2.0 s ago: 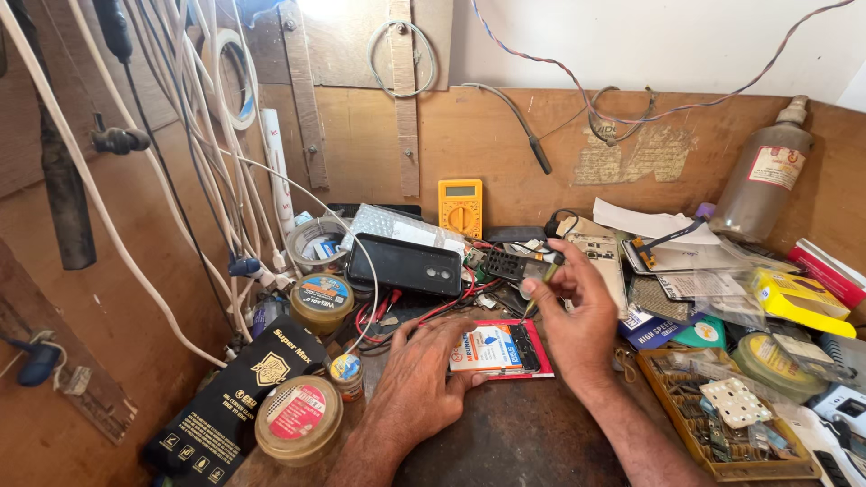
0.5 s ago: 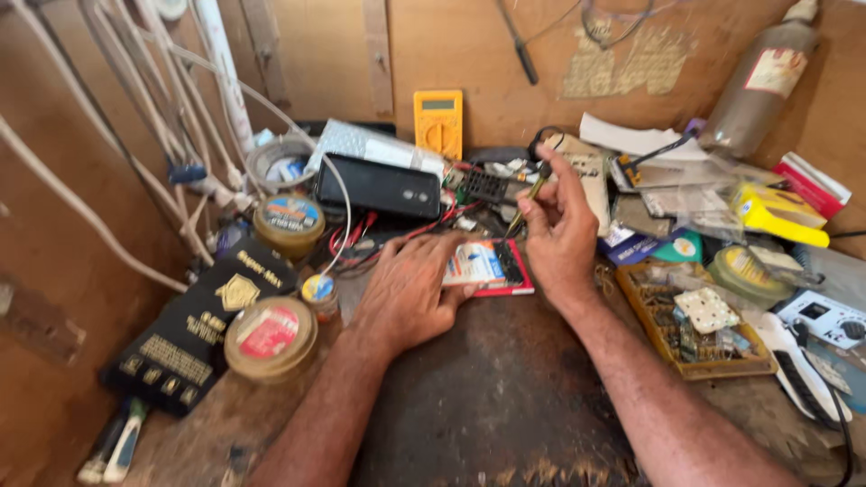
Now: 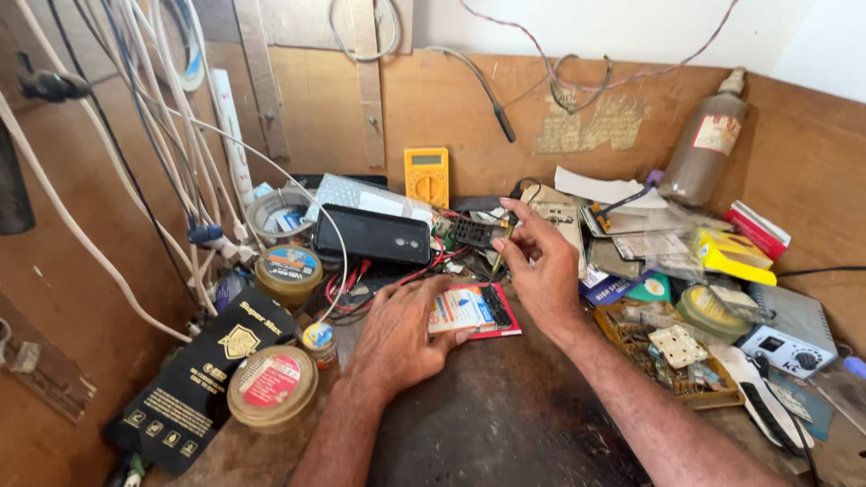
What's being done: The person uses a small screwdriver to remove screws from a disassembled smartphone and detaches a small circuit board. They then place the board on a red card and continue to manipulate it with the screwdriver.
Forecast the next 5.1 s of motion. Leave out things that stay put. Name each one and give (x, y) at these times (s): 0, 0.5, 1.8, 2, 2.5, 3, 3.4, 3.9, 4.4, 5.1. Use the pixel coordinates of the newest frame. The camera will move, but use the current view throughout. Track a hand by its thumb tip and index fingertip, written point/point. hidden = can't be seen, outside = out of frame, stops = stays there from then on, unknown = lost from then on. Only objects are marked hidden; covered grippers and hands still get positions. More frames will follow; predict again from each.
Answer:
small yellow screwdriver with black cap: (502, 250) (503, 249) (502, 254) (502, 244) (519, 248) (532, 265) (509, 282) (500, 278) (492, 276) (512, 277)
right hand: (496, 245)/(505, 201) (498, 244)/(507, 198) (498, 245)/(508, 199) (494, 252)/(503, 200) (520, 252)/(535, 199) (517, 279)/(533, 246) (494, 287)/(499, 289) (492, 288)/(495, 287) (490, 289)/(497, 286) (498, 278)/(507, 283)

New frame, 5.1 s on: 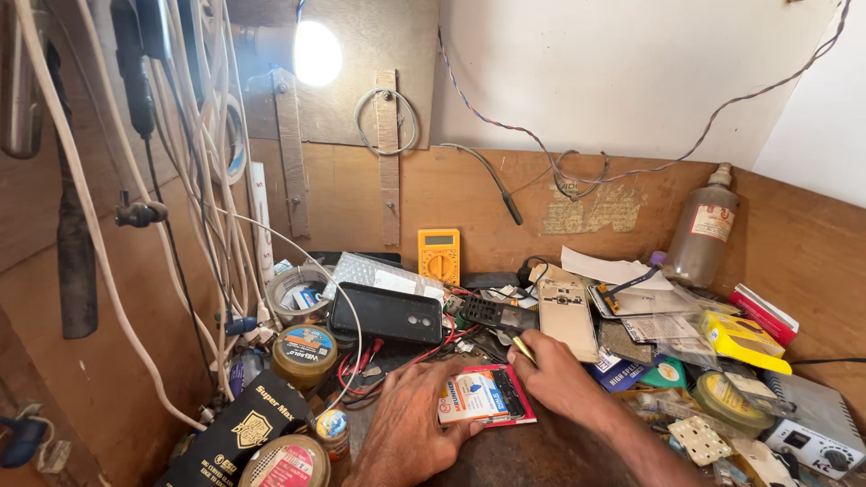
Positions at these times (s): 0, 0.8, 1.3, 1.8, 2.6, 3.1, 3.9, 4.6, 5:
small yellow screwdriver with black cap: (525, 352) (562, 349) (549, 364) (539, 378) (550, 377) (556, 376) (519, 416) (557, 379) (562, 372)
left hand: (478, 432)/(469, 360) (481, 430)/(461, 361) (481, 425)/(466, 358) (484, 420)/(462, 354) (478, 419)/(461, 355) (484, 421)/(462, 356) (484, 422)/(461, 354) (481, 427)/(462, 358) (481, 423)/(448, 345)
right hand: (511, 353)/(520, 357) (548, 343)/(535, 344) (543, 351)/(536, 369) (530, 379)/(529, 374) (508, 441)/(489, 414) (542, 373)/(542, 369) (508, 414)/(506, 397) (540, 375)/(541, 370) (549, 370)/(548, 372)

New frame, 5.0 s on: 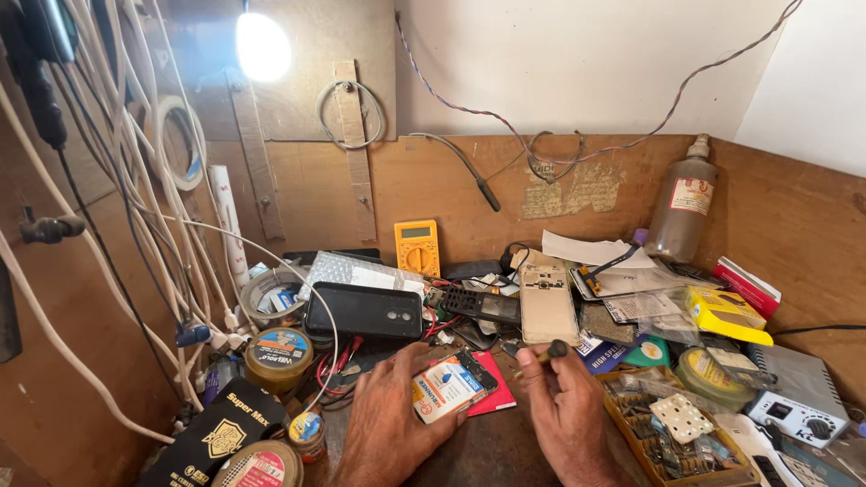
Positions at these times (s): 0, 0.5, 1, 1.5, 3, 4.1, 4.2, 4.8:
disassembled smartphone with white and orange battery: (444, 388) (461, 386) (470, 382) (471, 338) (420, 335) (425, 330) (426, 334) (428, 337)
small yellow screwdriver with black cap: (540, 358) (537, 365) (547, 371) (545, 366) (473, 368) (470, 359) (482, 359) (542, 389)
left hand: (459, 416)/(423, 339) (470, 419)/(437, 343) (473, 416)/(427, 327) (461, 359)/(452, 352) (450, 380)/(429, 336) (456, 375)/(435, 329) stops
right hand: (526, 358)/(526, 360) (516, 349)/(516, 388) (520, 366)/(524, 381) (523, 353)/(525, 365) (467, 377)/(469, 369) (471, 369)/(482, 362) (477, 364)/(488, 361) (532, 397)/(547, 394)

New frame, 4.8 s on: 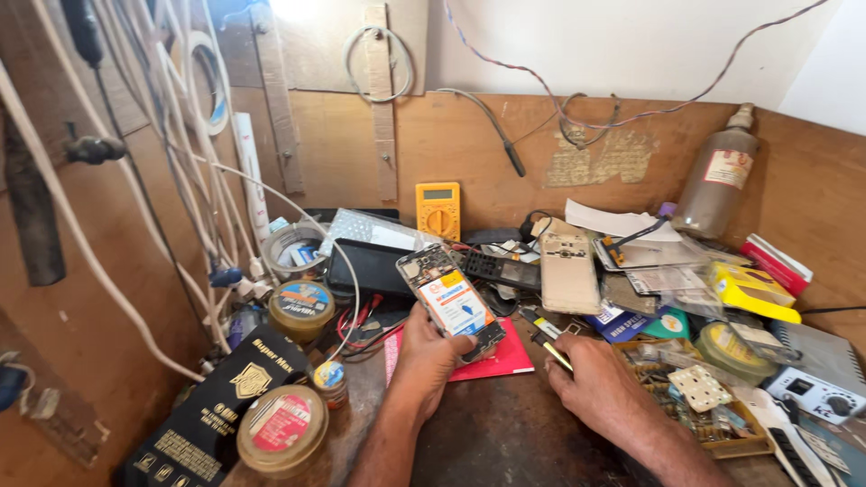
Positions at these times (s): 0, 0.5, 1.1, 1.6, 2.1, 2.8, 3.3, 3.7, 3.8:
small yellow screwdriver with black cap: (559, 357) (551, 329) (530, 336) (537, 333) (569, 298) (491, 318) (496, 324) stops
left hand: (472, 343)/(452, 291) (478, 341)/(453, 293) (478, 343)/(453, 295) (473, 339)/(450, 290) (456, 317)/(449, 287) stops
right hand: (549, 364)/(563, 363) (534, 334)/(537, 332) (514, 343)/(523, 337) (519, 334)/(522, 329) (558, 303)/(550, 294) (489, 321)/(514, 271) (491, 329)/(513, 280) stops

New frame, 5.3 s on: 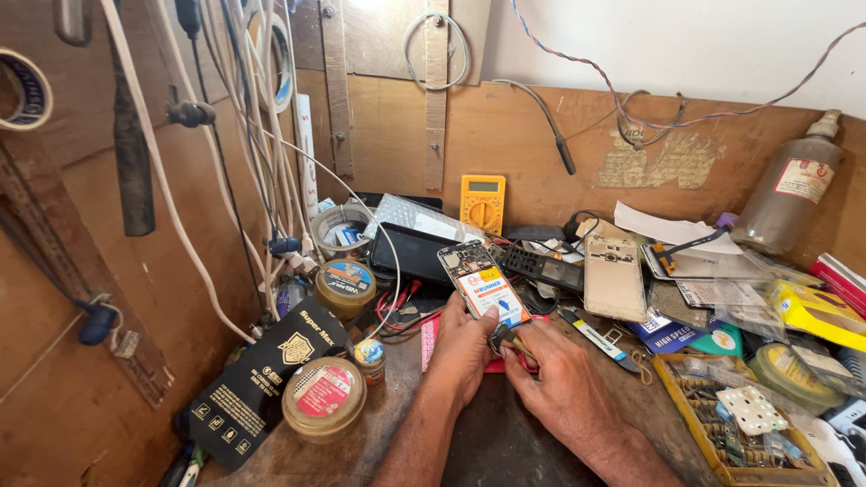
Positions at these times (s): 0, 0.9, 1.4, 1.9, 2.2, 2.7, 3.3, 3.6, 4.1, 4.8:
small yellow screwdriver with black cap: (521, 352) (514, 349) (582, 344) (586, 342) (602, 322) (606, 303) (595, 309) (586, 311) (582, 311) (571, 311)
left hand: (497, 309)/(490, 281) (497, 309)/(490, 283) (497, 308)/(492, 278) (498, 308)/(494, 279) (497, 307)/(494, 280) (511, 321)/(489, 276) stops
right hand: (505, 355)/(514, 342) (505, 357)/(518, 342) (574, 347)/(586, 335) (578, 343)/(585, 339) (582, 325)/(600, 321) (590, 306)/(593, 298) (587, 312)/(630, 269) (582, 314)/(621, 270) (574, 316)/(613, 272) (563, 315)/(593, 271)

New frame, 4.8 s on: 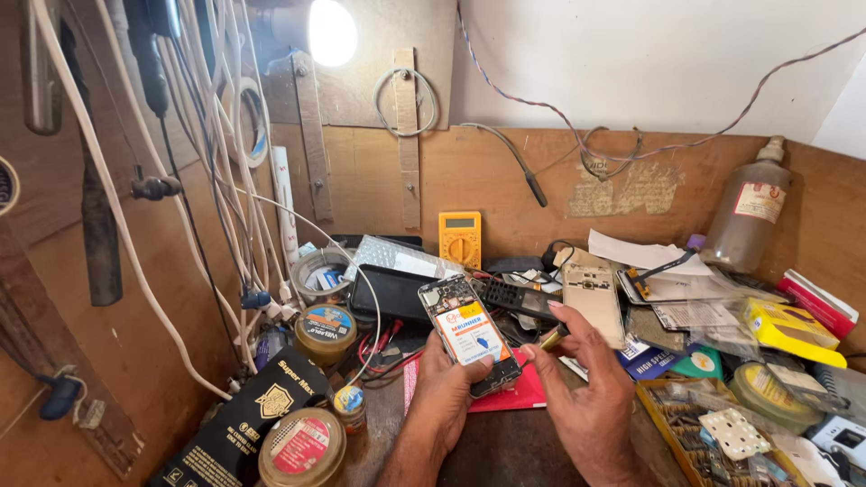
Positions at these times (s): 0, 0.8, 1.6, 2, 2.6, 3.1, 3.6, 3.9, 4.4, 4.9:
small yellow screwdriver with black cap: (541, 346) (545, 338) (549, 339) (568, 334) (549, 366) (544, 369) (542, 368) (539, 367) (545, 366) (573, 353)
right hand: (534, 350)/(559, 306) (547, 344)/(570, 292) (544, 348)/(571, 296) (564, 341)/(594, 291) (529, 369)/(540, 368) (524, 370)/(539, 373) (524, 373)/(534, 372) (524, 371)/(540, 369) (530, 373)/(542, 375) (555, 351)/(564, 353)

